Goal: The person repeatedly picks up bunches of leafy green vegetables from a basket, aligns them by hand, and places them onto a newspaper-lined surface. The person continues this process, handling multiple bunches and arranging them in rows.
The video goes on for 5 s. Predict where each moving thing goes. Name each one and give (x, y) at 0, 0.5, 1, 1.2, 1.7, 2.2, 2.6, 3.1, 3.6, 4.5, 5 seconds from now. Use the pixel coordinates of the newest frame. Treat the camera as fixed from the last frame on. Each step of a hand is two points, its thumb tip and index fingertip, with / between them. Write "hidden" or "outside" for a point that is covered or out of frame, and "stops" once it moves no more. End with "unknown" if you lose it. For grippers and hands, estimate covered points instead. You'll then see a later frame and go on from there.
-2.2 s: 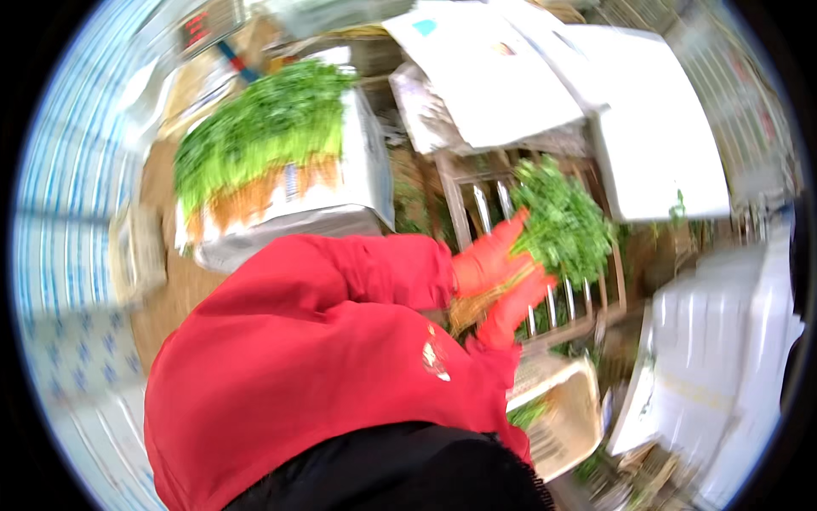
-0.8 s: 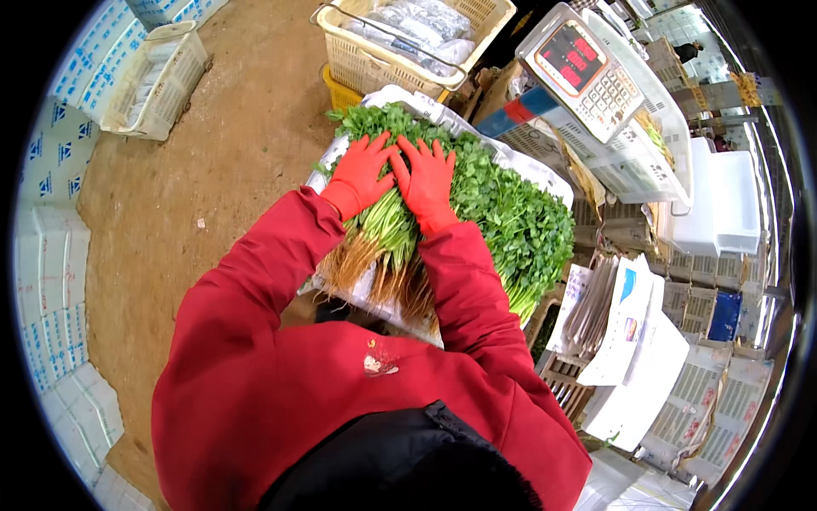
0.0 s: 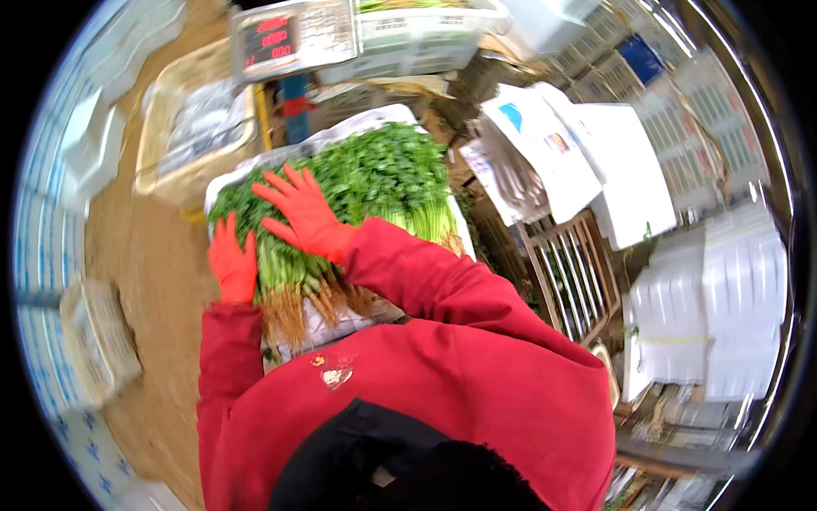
bunch of cilantro with roots: (285, 252) (412, 253) (412, 253) (412, 253) hidden hidden hidden hidden hidden hidden hidden
newspaper sheet with blue corner: (549, 147) (545, 140) (542, 186) (447, 201) (343, 241) (339, 244) (341, 227) (448, 246) hidden hidden hidden
bunch of cilantro with roots: hidden hidden hidden hidden hidden hidden hidden (466, 499) (466, 499) (466, 501) (490, 497)
left hand: (250, 234)/(232, 213) (281, 243)/(256, 215) (493, 177)/(483, 173) (376, 182)/(374, 185) (218, 260)/(187, 246) (283, 231)/(284, 205) (277, 222)/(284, 199) (499, 262)/(512, 244) (521, 483)/(529, 481) outside outside
right hand: (266, 226)/(259, 186) (542, 167)/(548, 168) (506, 227)/(501, 215) (526, 210)/(536, 183) (409, 208)/(413, 176) (377, 188)/(372, 168) (383, 177)/(381, 155) (518, 347)/(510, 349) outside outside outside

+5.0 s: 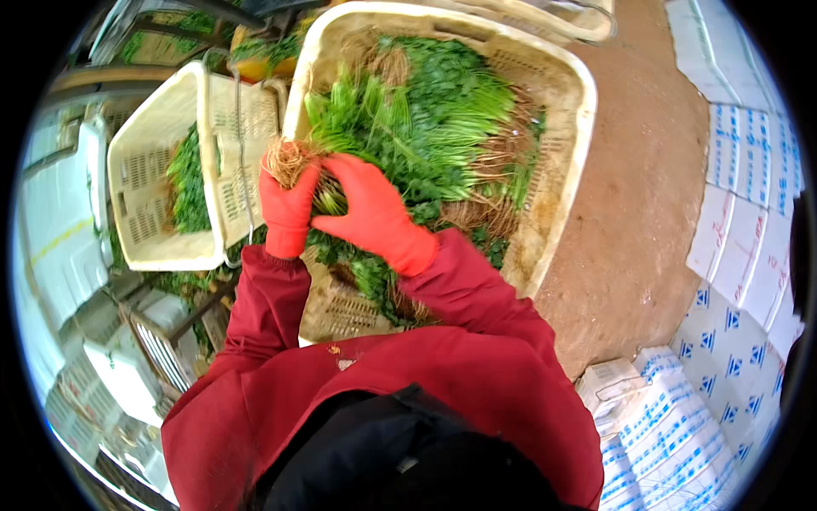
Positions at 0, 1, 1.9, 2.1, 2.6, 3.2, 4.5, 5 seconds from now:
bunch of cilantro with roots: (347, 160) (372, 251) (216, 419) (219, 421) (226, 432) (207, 352) (204, 352) (196, 348)
left hand: (315, 162)/(299, 146) (287, 255)/(296, 246) (198, 480)/(197, 475) (205, 480)/(205, 475) (200, 473)/(201, 470) (184, 402)/(187, 391) (182, 391)/(188, 386) (181, 386)/(178, 384)
right hand: (319, 214)/(325, 156) (352, 148)/(352, 143) (198, 383)/(178, 356) (196, 402)/(196, 387) (158, 425)/(140, 413) (160, 367)/(159, 353) (175, 382)/(174, 370) (166, 382)/(169, 371)

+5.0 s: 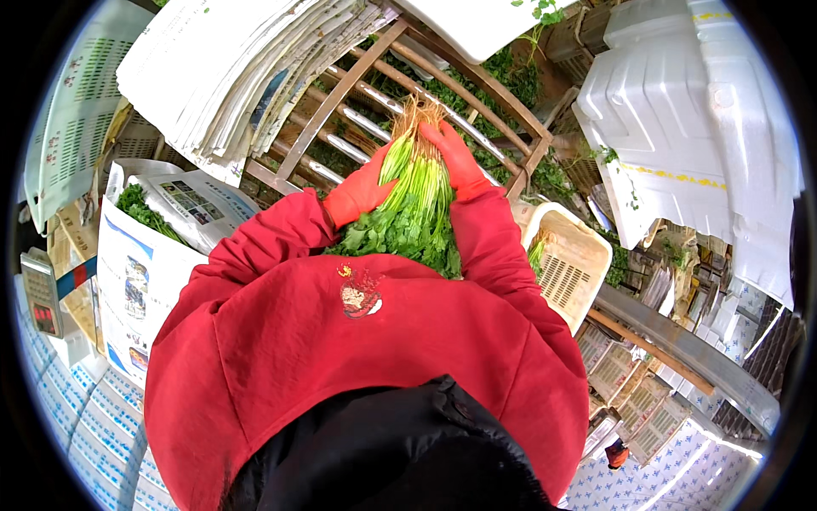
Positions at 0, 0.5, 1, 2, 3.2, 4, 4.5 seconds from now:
bunch of cilantro with roots: (408, 194) (416, 208) (420, 208) (428, 162) (427, 175) (431, 175) (437, 180)
left hand: (399, 183)/(395, 140) (397, 210)/(418, 160) (369, 125)/(369, 108) (365, 242)/(375, 227) (403, 179)/(415, 173) (451, 172)/(474, 164) (455, 174)/(480, 162)
right hand: (424, 128)/(424, 119) (431, 166)/(424, 131) (474, 158)/(472, 156) (391, 211)/(399, 207) (448, 218)/(465, 202) (453, 189)/(463, 188) (461, 222)/(467, 221)

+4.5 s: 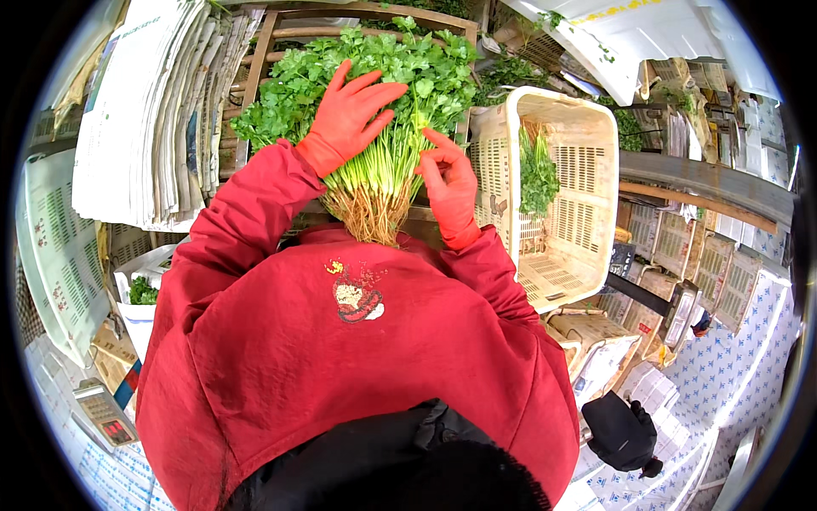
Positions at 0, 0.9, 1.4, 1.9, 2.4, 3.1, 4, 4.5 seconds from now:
bunch of cilantro with roots: (373, 130) (375, 129) (353, 138) (324, 117) (334, 146) (322, 144) (306, 154) (311, 152)
left hand: (390, 115)/(407, 89) (347, 109)/(364, 82) (319, 186)/(332, 146) (246, 110)/(261, 69) (320, 167)/(327, 133) (307, 158)/(304, 136) (280, 159)/(278, 149) (276, 170)/(265, 143)
right hand: (423, 158)/(429, 153) (489, 130)/(509, 90) (406, 144)/(365, 135) (355, 108)/(348, 90) (408, 117)/(427, 104) (386, 133)/(421, 103) (370, 138)/(390, 100) (329, 86)/(325, 85)

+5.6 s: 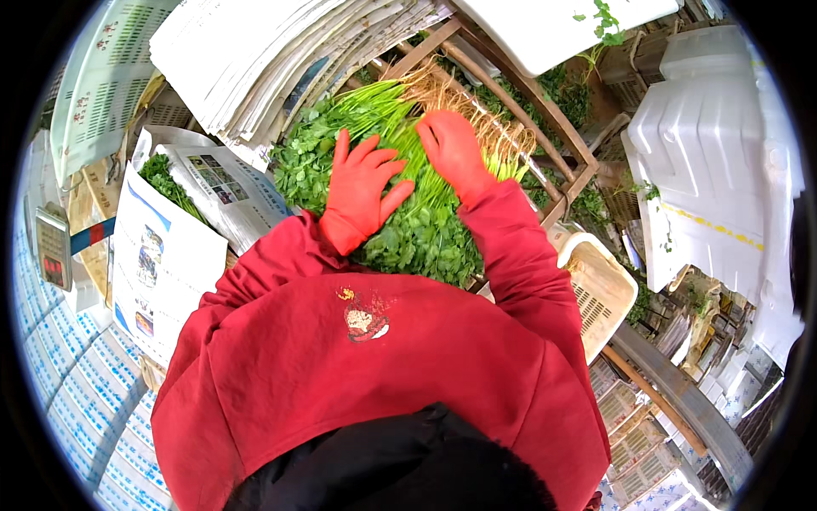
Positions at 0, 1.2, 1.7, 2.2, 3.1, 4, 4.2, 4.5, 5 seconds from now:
bunch of cilantro with roots: (398, 172) (395, 182) (393, 183) (409, 174) (412, 176) (382, 165) (380, 171) (380, 171) (374, 166)
left hand: (405, 183)/(403, 155) (390, 191)/(405, 160) (388, 190)/(398, 161) (394, 196)/(424, 185) (406, 168)/(412, 143) (339, 109)/(337, 85) (354, 130)/(364, 111) (353, 146)/(365, 121) (354, 140)/(357, 110)
right hand: (427, 122)/(432, 123) (462, 109)/(466, 94) (407, 140)/(405, 130) (334, 247)/(341, 246) (562, 124)/(566, 116) (405, 102)/(402, 92) (424, 108)/(427, 100) (403, 106)/(404, 98) (386, 86)/(383, 79)

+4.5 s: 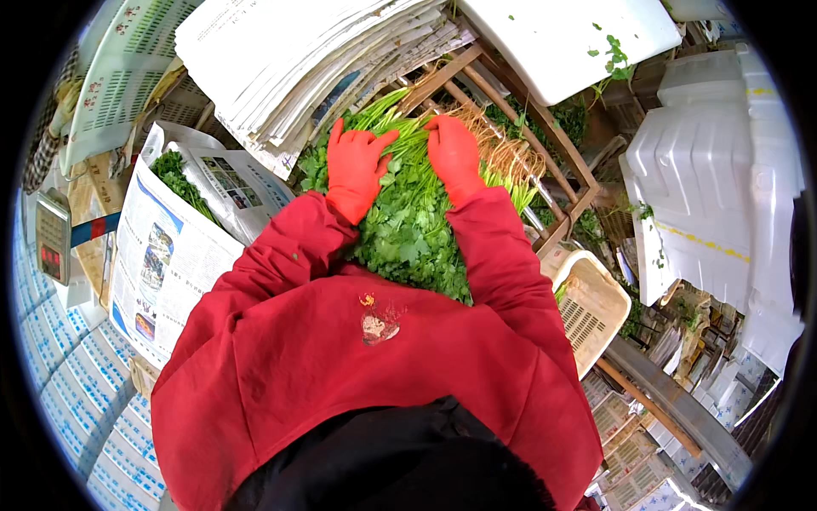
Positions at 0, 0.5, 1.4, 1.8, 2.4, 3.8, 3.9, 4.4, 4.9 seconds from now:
bunch of cilantro with roots: (411, 185) (407, 180) (461, 197) (460, 199) (459, 191) (449, 190) (449, 193) (450, 191) (376, 229)
left hand: (383, 159)/(398, 136) (389, 154)/(396, 125) (418, 165)/(410, 127) (429, 158)/(416, 130) (477, 270)/(497, 264) (445, 198)/(463, 170) (445, 197)/(465, 168) (428, 186)/(419, 136) (390, 266)/(334, 184)
right hand: (433, 125)/(433, 117) (417, 104)/(414, 97) (541, 174)/(546, 169) (520, 210)/(521, 205) (561, 156)/(559, 148) (495, 119)/(496, 120) (524, 108)/(528, 108) (476, 197)/(513, 197) (426, 221)/(469, 183)

